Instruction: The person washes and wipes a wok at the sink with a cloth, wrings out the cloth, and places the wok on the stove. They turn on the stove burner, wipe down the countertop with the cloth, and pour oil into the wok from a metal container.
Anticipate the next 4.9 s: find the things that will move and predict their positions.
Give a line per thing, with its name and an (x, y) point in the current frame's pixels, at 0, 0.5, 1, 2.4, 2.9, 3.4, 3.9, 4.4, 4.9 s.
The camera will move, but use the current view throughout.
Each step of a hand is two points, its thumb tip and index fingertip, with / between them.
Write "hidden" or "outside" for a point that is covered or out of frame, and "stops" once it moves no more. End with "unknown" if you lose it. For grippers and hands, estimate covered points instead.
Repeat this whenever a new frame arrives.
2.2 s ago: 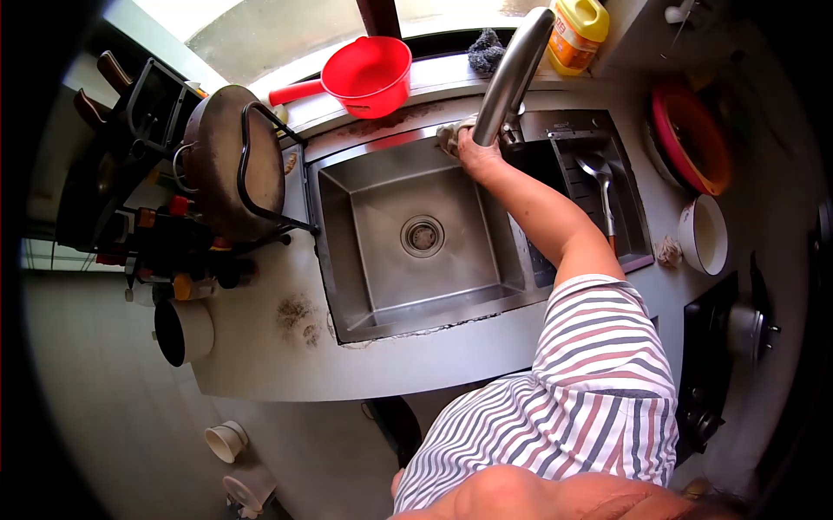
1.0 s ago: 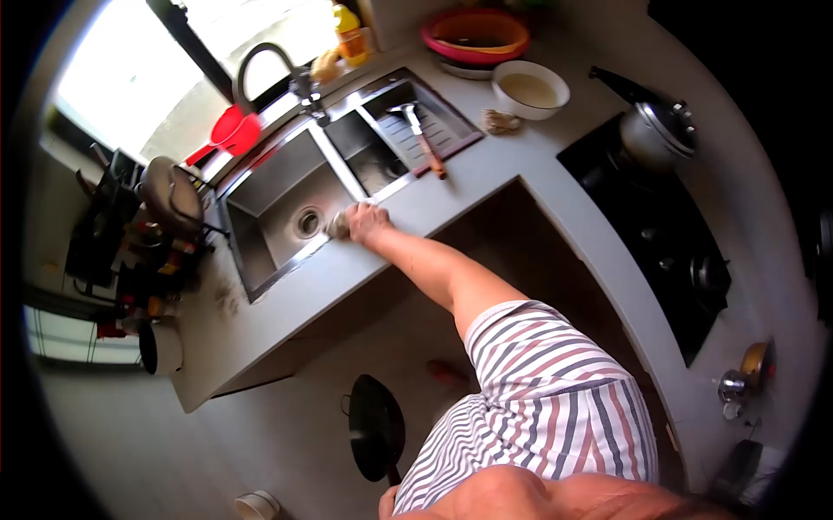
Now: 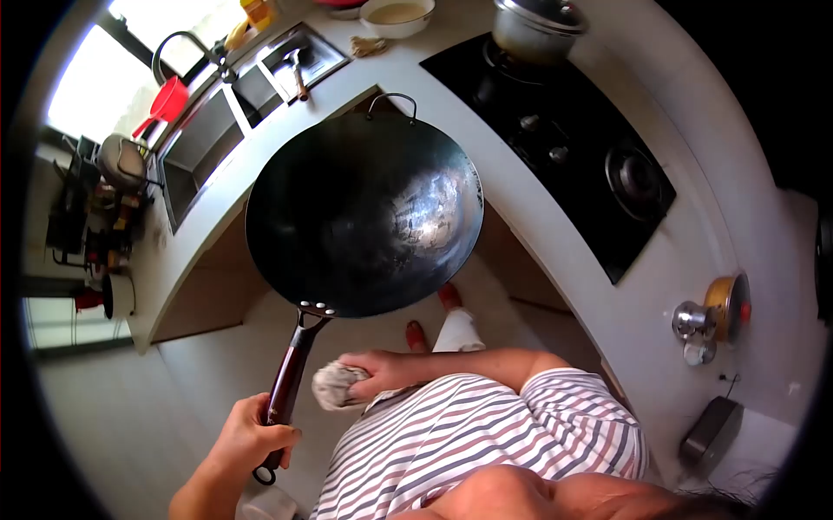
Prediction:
black wok with long handle: (364, 214) (600, 188) (671, 168) (662, 155) stops
off-white dish cloth: (337, 385) (464, 337) (601, 218) (351, 221) (314, 255) (288, 280) (290, 289) (308, 283) (301, 280)
silver stove knob: (558, 155) (558, 155) (558, 155) hidden (560, 141) (545, 134) (543, 132) (537, 130) (532, 123)
left hand: (297, 437)/(288, 425) (443, 397)/(435, 374) (604, 224)/(595, 219) (358, 215)/(362, 208) (268, 316)/(264, 317) (290, 273)/(290, 269) (295, 279)/(296, 277) (310, 272)/(313, 270) (302, 269)/(305, 266)
right hand: (357, 393)/(339, 378) (471, 334)/(449, 296) (609, 210)/(600, 194) (521, 180)/(522, 188) (552, 155)/(560, 156) (550, 150)/(558, 151) (553, 148)/(562, 152) stops

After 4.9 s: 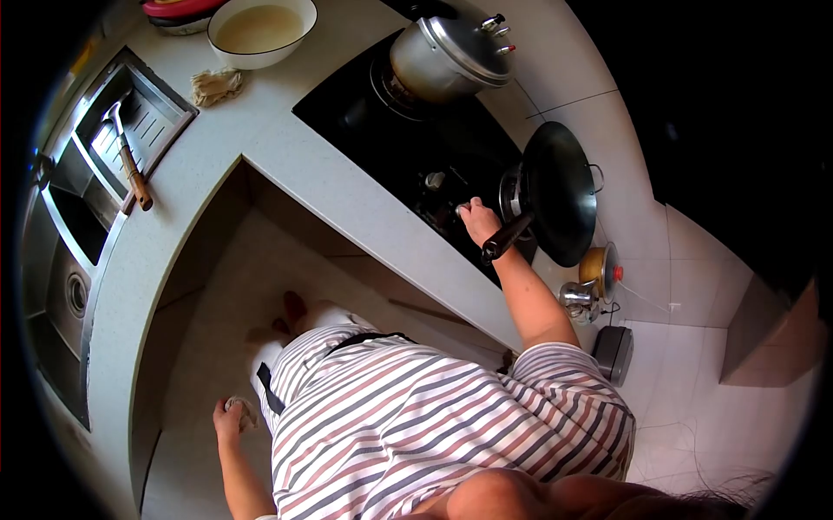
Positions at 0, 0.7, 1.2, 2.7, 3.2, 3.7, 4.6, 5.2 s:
off-white dish cloth: (242, 413) (189, 407) (177, 395) hidden hidden hidden hidden hidden
silver stove knob: (463, 209) (455, 208) (454, 205) (392, 264) (392, 264) hidden hidden hidden
left hand: (237, 404)/(233, 395) (185, 400)/(182, 390) (176, 388)/(173, 378) unknown
right hand: (464, 208)/(473, 209) (465, 210)/(472, 214) (465, 210)/(472, 215) (219, 209)/(227, 217) unknown

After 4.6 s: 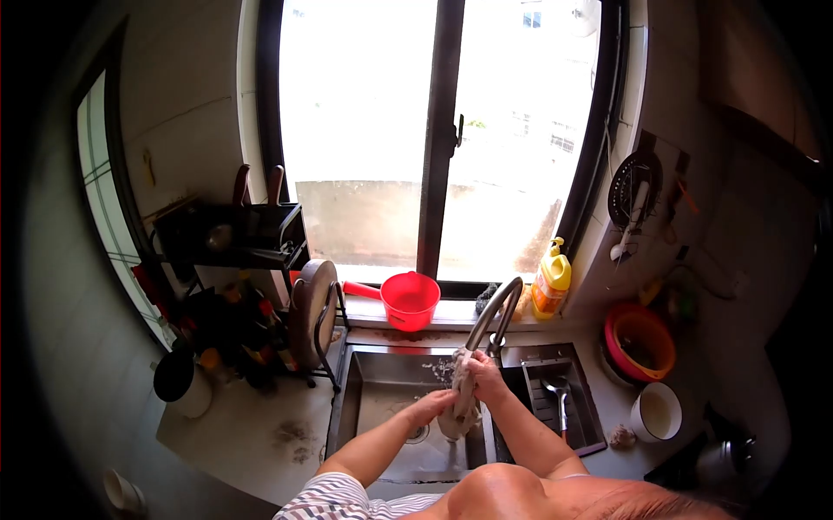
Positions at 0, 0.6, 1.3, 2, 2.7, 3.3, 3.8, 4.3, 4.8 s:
off-white dish cloth: (459, 396) (449, 401) (449, 412) (442, 411) (452, 400) (456, 404) (441, 402) (455, 405) (459, 414)
left hand: (455, 392)/(461, 392) (429, 386)/(435, 391) (447, 388)/(451, 389) (444, 405)/(442, 399) (440, 380)/(453, 386) (438, 418)/(440, 414) (437, 384)/(445, 392) (442, 408)/(440, 407) (443, 415)/(439, 410)
right hand: (463, 364)/(459, 356) (422, 402)/(431, 404) (464, 374)/(465, 375) (457, 405)/(458, 403) (427, 409)/(425, 400) (477, 375)/(474, 372) (419, 415)/(419, 409) (464, 382)/(466, 385) (474, 399)/(477, 399)

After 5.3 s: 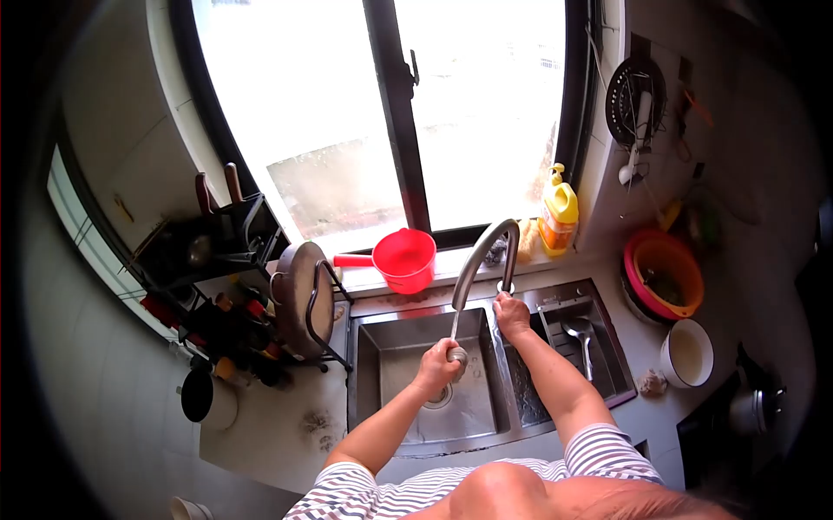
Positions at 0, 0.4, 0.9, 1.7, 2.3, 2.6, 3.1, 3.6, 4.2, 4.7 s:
off-white dish cloth: (457, 361) (459, 358) (459, 366) (442, 393) (440, 393) (447, 391) (458, 363) (458, 388) (461, 418) (490, 431)
left hand: (458, 358)/(457, 346) (449, 333)/(447, 321) (464, 384)/(459, 367) (443, 374)/(436, 367) (442, 389)/(445, 381) (451, 403)/(446, 392) (445, 394)/(450, 380) (449, 370)/(456, 370) (461, 404)/(466, 390) (489, 440)/(503, 413)
right hand: (493, 304)/(498, 303) (468, 346)/(448, 359) (464, 355)/(446, 364) (441, 398)/(446, 395) (439, 404)/(448, 406) (448, 398)/(452, 391) (467, 374)/(471, 364) (462, 390)/(463, 387) (477, 407)/(475, 401) (491, 410)/(492, 404)

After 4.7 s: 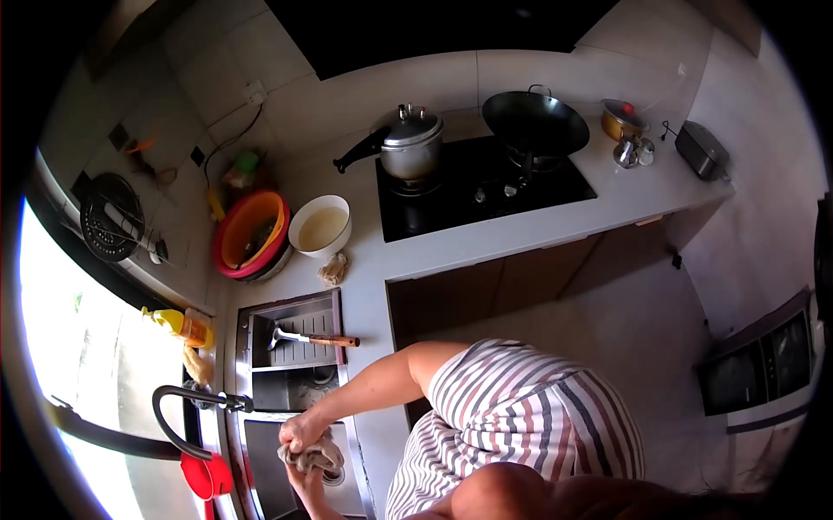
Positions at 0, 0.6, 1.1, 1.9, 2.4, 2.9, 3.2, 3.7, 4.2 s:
off-white dish cloth: (314, 455) (313, 440) (322, 442) (316, 440) (299, 409) (256, 415) (302, 376) (323, 359) (380, 341)
left hand: (316, 460)/(295, 443) (309, 454)/(292, 440) (303, 446)/(289, 433) (318, 462)/(310, 455) (287, 430)/(288, 421) (220, 416)/(212, 390) (286, 361)/(297, 350) (304, 342)/(313, 331) (312, 295)/(307, 259)
right hand: (293, 452)/(292, 448) (307, 422)/(300, 421) (314, 453)/(302, 448) (297, 413)/(294, 409) (289, 462)/(284, 457) (188, 381)/(190, 389) (218, 335)/(217, 326) (286, 335)/(289, 333) (389, 301)/(390, 310)

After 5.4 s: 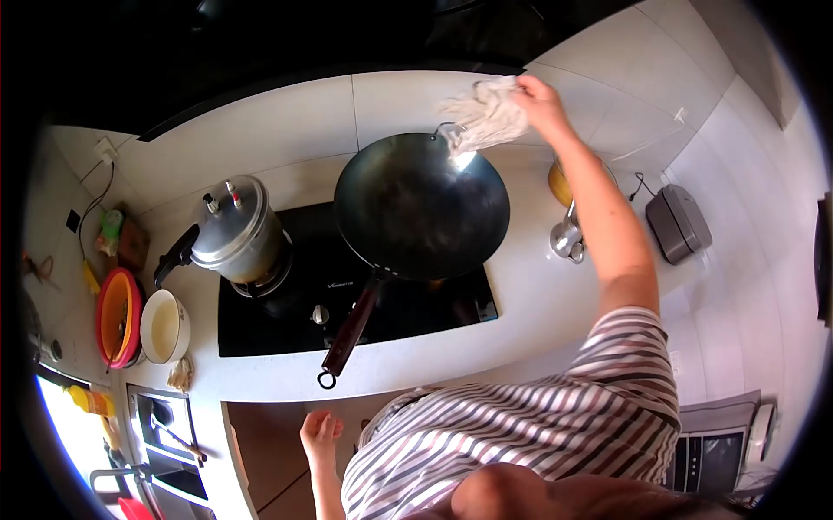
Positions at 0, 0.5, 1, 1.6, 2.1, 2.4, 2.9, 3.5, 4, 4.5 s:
off-white dish cloth: (485, 116) (435, 167) (401, 254) (480, 161) (384, 199) (440, 231) (480, 144) (348, 430) (230, 513) (228, 503)
left hand: (331, 416)/(332, 417) (341, 422)/(337, 420) (340, 417)/(338, 413) (341, 429)/(338, 424) (345, 396)/(313, 367) (343, 377)/(325, 356) (375, 395)/(368, 376) (321, 436)/(352, 427) (221, 512)/(217, 505) (239, 495)/(222, 491)
right hand: (513, 95)/(511, 84) (452, 173)/(453, 171) (420, 260)/(413, 263) (479, 126)/(473, 120) (351, 210)/(348, 205) (471, 239)/(476, 239) (519, 120)/(511, 111) (372, 435)/(365, 430) (394, 459)/(390, 454) (542, 323)/(542, 321)

